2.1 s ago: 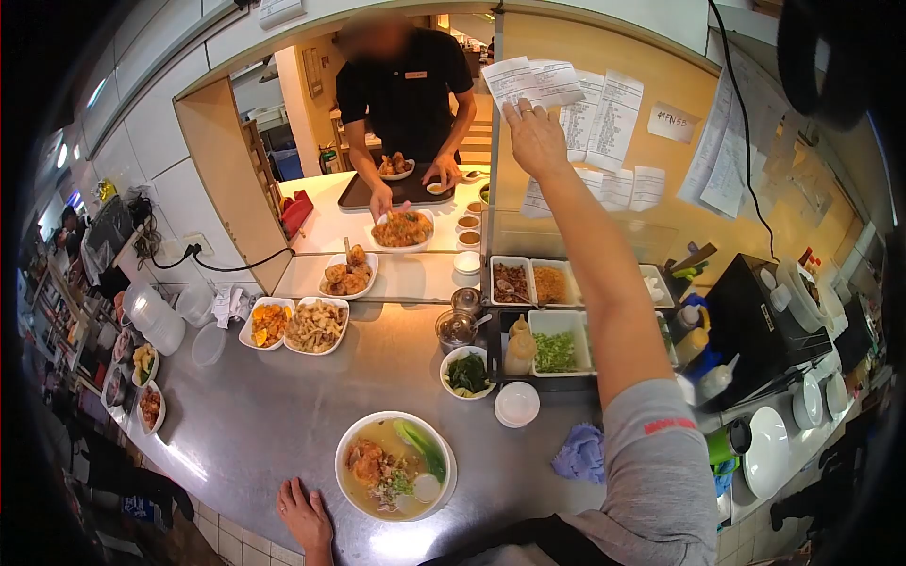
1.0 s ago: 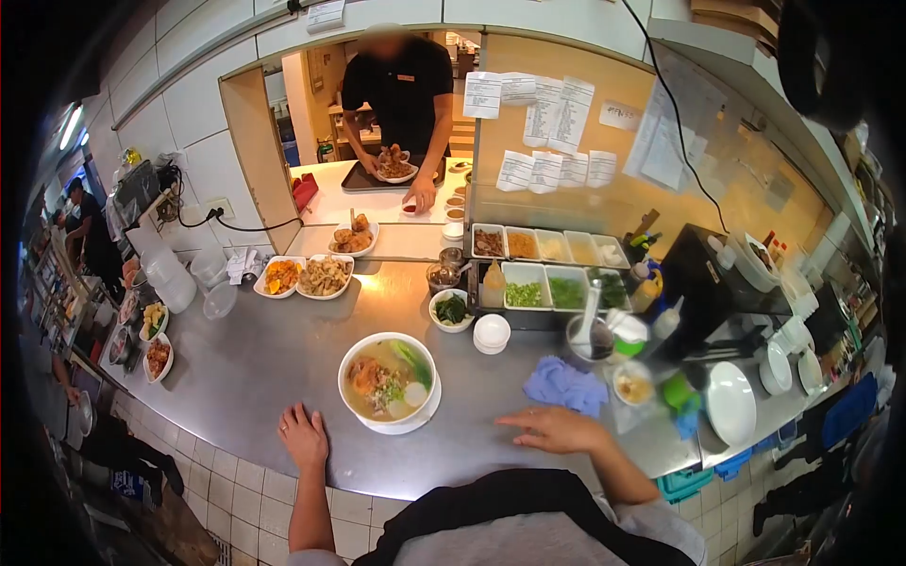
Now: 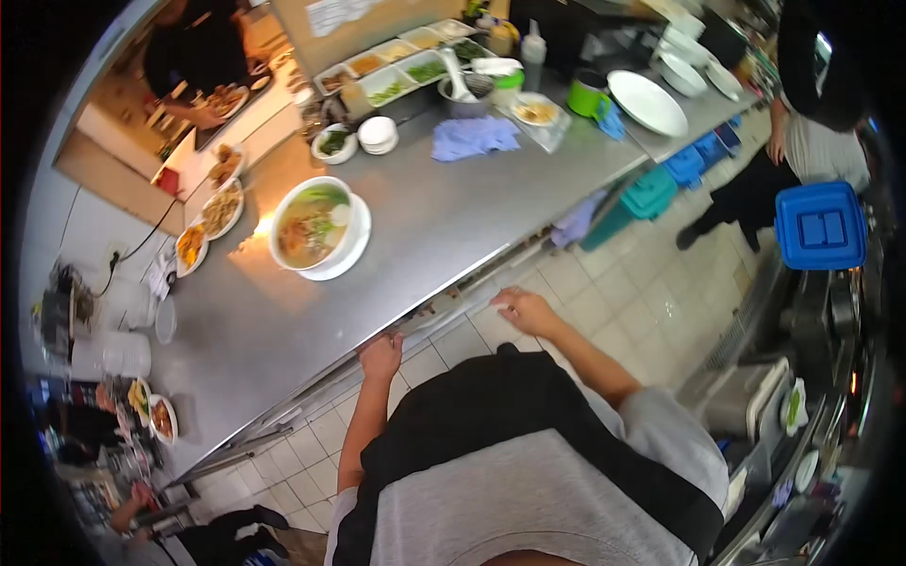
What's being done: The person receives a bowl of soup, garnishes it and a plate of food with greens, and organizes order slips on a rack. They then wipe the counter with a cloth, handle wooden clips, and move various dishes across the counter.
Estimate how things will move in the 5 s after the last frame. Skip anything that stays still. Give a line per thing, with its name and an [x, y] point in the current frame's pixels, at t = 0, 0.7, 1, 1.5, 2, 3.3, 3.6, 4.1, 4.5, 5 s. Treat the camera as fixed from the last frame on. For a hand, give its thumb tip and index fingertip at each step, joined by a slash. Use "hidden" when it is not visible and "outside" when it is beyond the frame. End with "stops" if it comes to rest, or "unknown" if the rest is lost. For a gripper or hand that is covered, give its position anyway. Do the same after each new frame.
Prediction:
white dish of pale fried pieces: [221, 211] [221, 211] [221, 211] [221, 211] [221, 211] [265, 140] [256, 131] stops
white dish of orange food: [190, 248] [190, 248] [190, 248] [190, 248] [190, 248] [190, 248] [190, 248] [189, 243] [191, 211] [192, 202]
wooden clip: hidden hidden [586, 216] [415, 188] [374, 201] stops
row of wooden clips: [450, 294] [494, 279] [488, 283] hidden hidden hidden hidden hidden hidden hidden
left hand: [399, 338]/[384, 332] [413, 355]/[398, 349] [412, 353]/[396, 344] [377, 352]/[376, 336] [261, 291]/[266, 284] [261, 155]/[260, 154] [254, 167]/[253, 170] [186, 261]/[187, 260] [192, 227]/[188, 229] [243, 219]/[256, 217]
right hand: [503, 310]/[496, 301] [579, 213]/[574, 217] [602, 215]/[598, 219] [433, 181]/[434, 182] [398, 194]/[401, 189] [407, 210]/[395, 198] [406, 209]/[396, 199] [407, 209]/[395, 197] [409, 209]/[397, 198] [360, 239]/[369, 216]

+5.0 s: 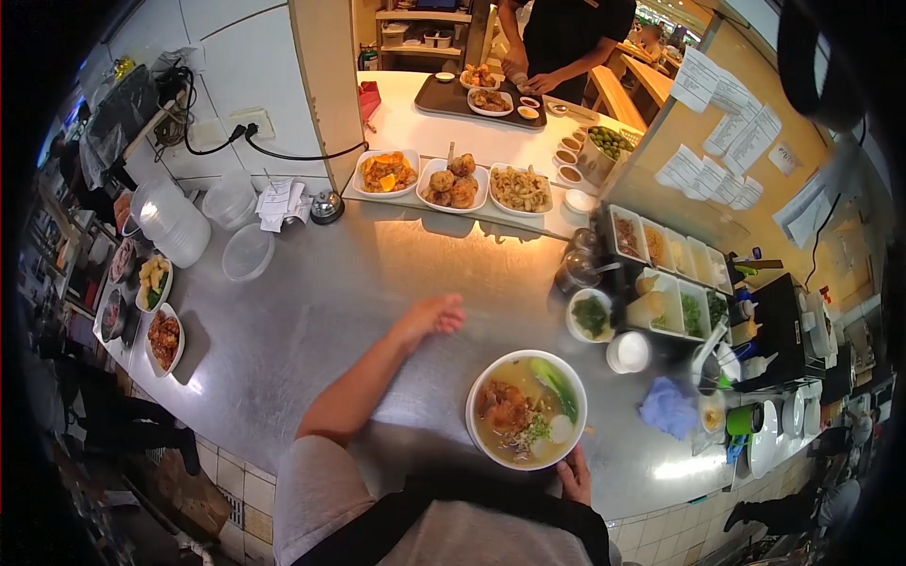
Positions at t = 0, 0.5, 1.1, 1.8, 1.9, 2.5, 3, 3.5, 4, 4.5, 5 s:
white bowl of noodle soup: [527, 410] [496, 375] [481, 300] stops
white round underplate: [520, 416] [489, 386] [466, 325] [474, 309] stops
white dish of brown glazed chicken: [164, 340] [164, 340] [164, 340] [164, 340] [163, 343] [216, 329] [237, 325] [327, 391] [571, 438] [632, 406] [632, 406]
white dish of broccoli and creamy pieces: [153, 282] [153, 282] [153, 282] [153, 282] [153, 282] [153, 282] [154, 285] [203, 349] [399, 433] [510, 431] [535, 427]
blue cloth: [668, 406] [668, 406] [668, 406] [668, 406] [668, 406] [668, 406] [668, 406] [668, 406] [668, 406] [676, 403] [694, 426]
left hand: [450, 297]/[459, 302] [434, 354]/[446, 346] [422, 340]/[412, 320] [166, 377]/[164, 389] [160, 374]/[155, 377] [155, 322]/[159, 325] [156, 306]/[160, 305] [202, 379]/[214, 374] [394, 479]/[390, 467] [520, 474]/[507, 463] [544, 477]/[537, 462]
right hand: [559, 463]/[574, 437] [547, 407]/[537, 389] [525, 278]/[507, 280] [467, 318]/[460, 306] [413, 357]/[404, 350] [256, 323]/[265, 313] [259, 333]/[260, 312] [364, 405]/[358, 371] [607, 463]/[604, 425] [673, 423]/[678, 412] [737, 339]/[735, 333]

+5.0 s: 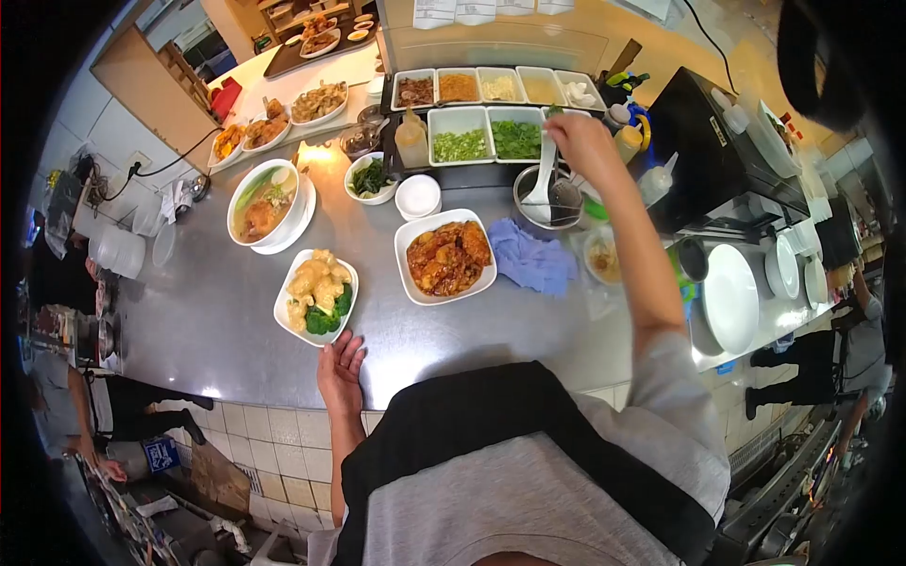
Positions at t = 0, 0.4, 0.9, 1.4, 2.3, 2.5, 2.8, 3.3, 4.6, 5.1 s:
white dish of brown glazed chicken: [446, 256] [446, 256] [446, 256] [446, 256] [446, 256] [446, 256] [446, 256] [446, 256] [439, 271] [343, 255]
bunch of dark green herb leaves: hidden hidden [586, 128] [493, 203] [448, 249] [449, 250] [445, 251] [453, 251] [445, 263] hidden
left hand: [326, 345]/[332, 333] [325, 353]/[315, 342] [326, 352]/[314, 340] [329, 357]/[318, 344] [420, 243]/[431, 229] [424, 246]/[437, 237] [421, 247]/[433, 237] [423, 251]/[438, 242] [411, 307]/[418, 296] [308, 306]/[321, 288]
right hand: [553, 134]/[554, 130] [574, 146]/[575, 129] [599, 119]/[595, 110] [498, 195]/[484, 183] [474, 249]/[460, 237] [469, 245]/[459, 241] [457, 240]/[453, 234] [465, 237]/[457, 232] [515, 274]/[516, 264] [507, 227]/[506, 214]

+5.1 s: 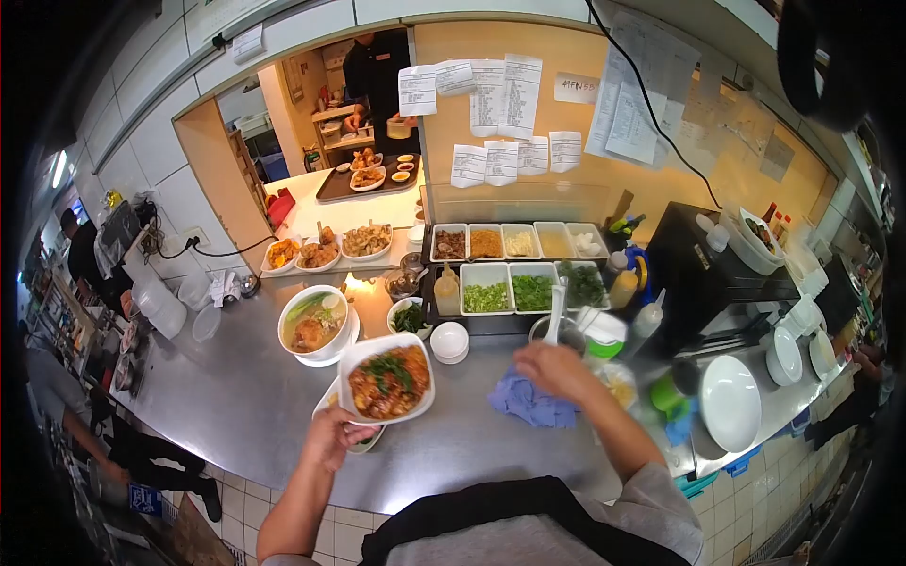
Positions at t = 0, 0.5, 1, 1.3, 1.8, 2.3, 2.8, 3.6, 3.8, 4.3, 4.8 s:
white dish of brown glazed chicken: [386, 381] [307, 257] [299, 213] [302, 204] [312, 197] [325, 189] [325, 185] hidden hidden hidden [299, 187]
blue cloth: [532, 399] [532, 399] [532, 399] [532, 399] [532, 399] [532, 399] [534, 398] [522, 388] [517, 386] [517, 390] [524, 396]
left hand: [354, 415]/[365, 403] [283, 286]/[289, 287] [287, 230]/[291, 232] [292, 219]/[295, 220] [302, 209]/[306, 212] [316, 199]/[317, 201] [319, 194]/[321, 197] [289, 415]/[282, 404] [295, 436]/[296, 432] [313, 420]/[318, 408] [317, 399]/[318, 398]
right hand: [521, 368]/[521, 358] [514, 173]/[518, 148] [512, 131]/[510, 110] [513, 134]/[510, 110] [507, 139]/[496, 116] [514, 335]/[496, 318] [531, 428]/[538, 428] [520, 398]/[520, 387] [513, 391]/[517, 386] [511, 398]/[517, 393] [509, 409]/[509, 392]

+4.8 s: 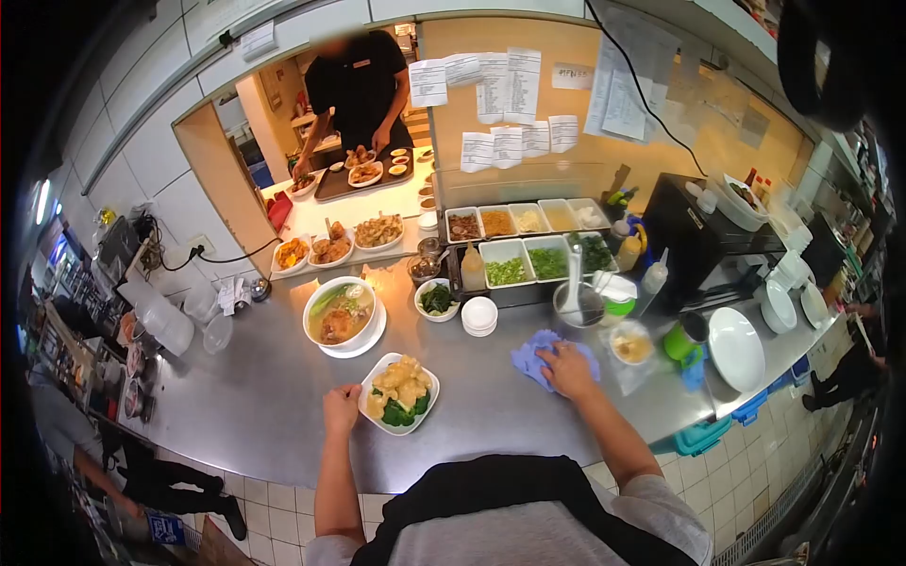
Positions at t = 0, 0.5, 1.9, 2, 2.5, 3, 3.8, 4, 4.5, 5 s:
white dish of broccoli and creamy pieces: [399, 393] [399, 393] [410, 402] [426, 408] [489, 402] [499, 415] [426, 413] [441, 415] [539, 405] [525, 410]
blue cloth: [552, 359] [498, 431] [547, 388] [538, 399] [501, 447] [538, 433] [562, 395] stops
left hand: [356, 388]/[355, 387] [495, 433]/[493, 401] [389, 435]/[389, 420] [403, 441]/[404, 425] [457, 437]/[458, 412] [461, 451]/[464, 427] [407, 452]/[405, 437] [420, 452]/[419, 438] [504, 438]/[504, 416] [493, 443]/[493, 422]
right hand: [544, 371]/[542, 355] [496, 425]/[482, 417] [522, 402]/[519, 384] [517, 395]/[514, 380] [523, 397]/[488, 402] [533, 381]/[496, 393] [547, 402]/[544, 375] [540, 406]/[535, 382] [568, 375]/[543, 374] [585, 358]/[550, 371]

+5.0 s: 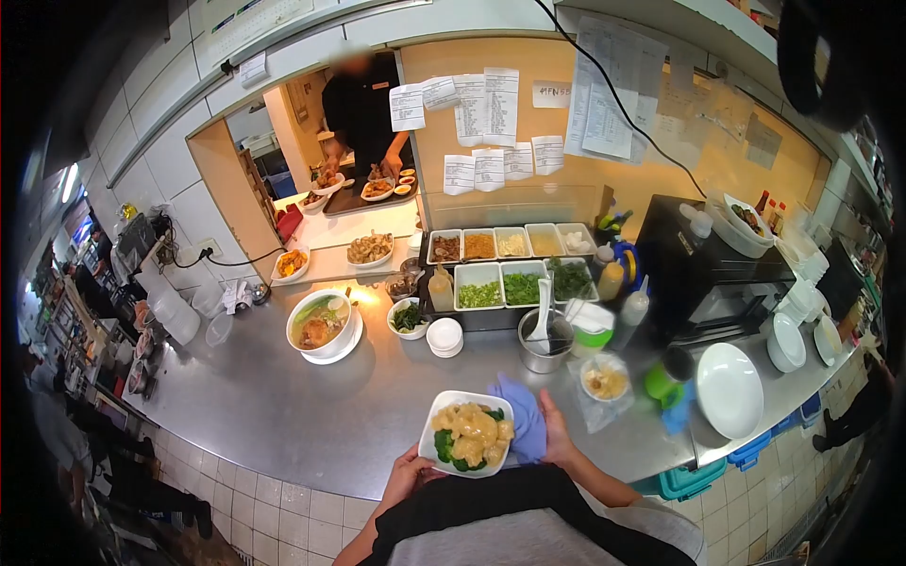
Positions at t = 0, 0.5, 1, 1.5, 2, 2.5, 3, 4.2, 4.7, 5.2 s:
white dish of broccoli and creamy pieces: [469, 434] [440, 419] [399, 421] stops
blue cloth: [521, 417] [501, 445] [526, 422] [525, 419] [524, 418] [524, 419] [524, 418] [520, 424] stops
left hand: [431, 462]/[437, 442] [412, 454]/[416, 435] [383, 456]/[381, 441] [289, 406]/[271, 397] [287, 416]/[273, 413] stops
right hand: [539, 389]/[503, 399] [503, 418]/[475, 431] [503, 431]/[503, 405] [495, 432]/[491, 411] [493, 429]/[490, 409] [493, 429]/[491, 409] [493, 429]/[490, 410] [491, 314]/[487, 293] [518, 196]/[515, 180] [516, 189]/[512, 172]

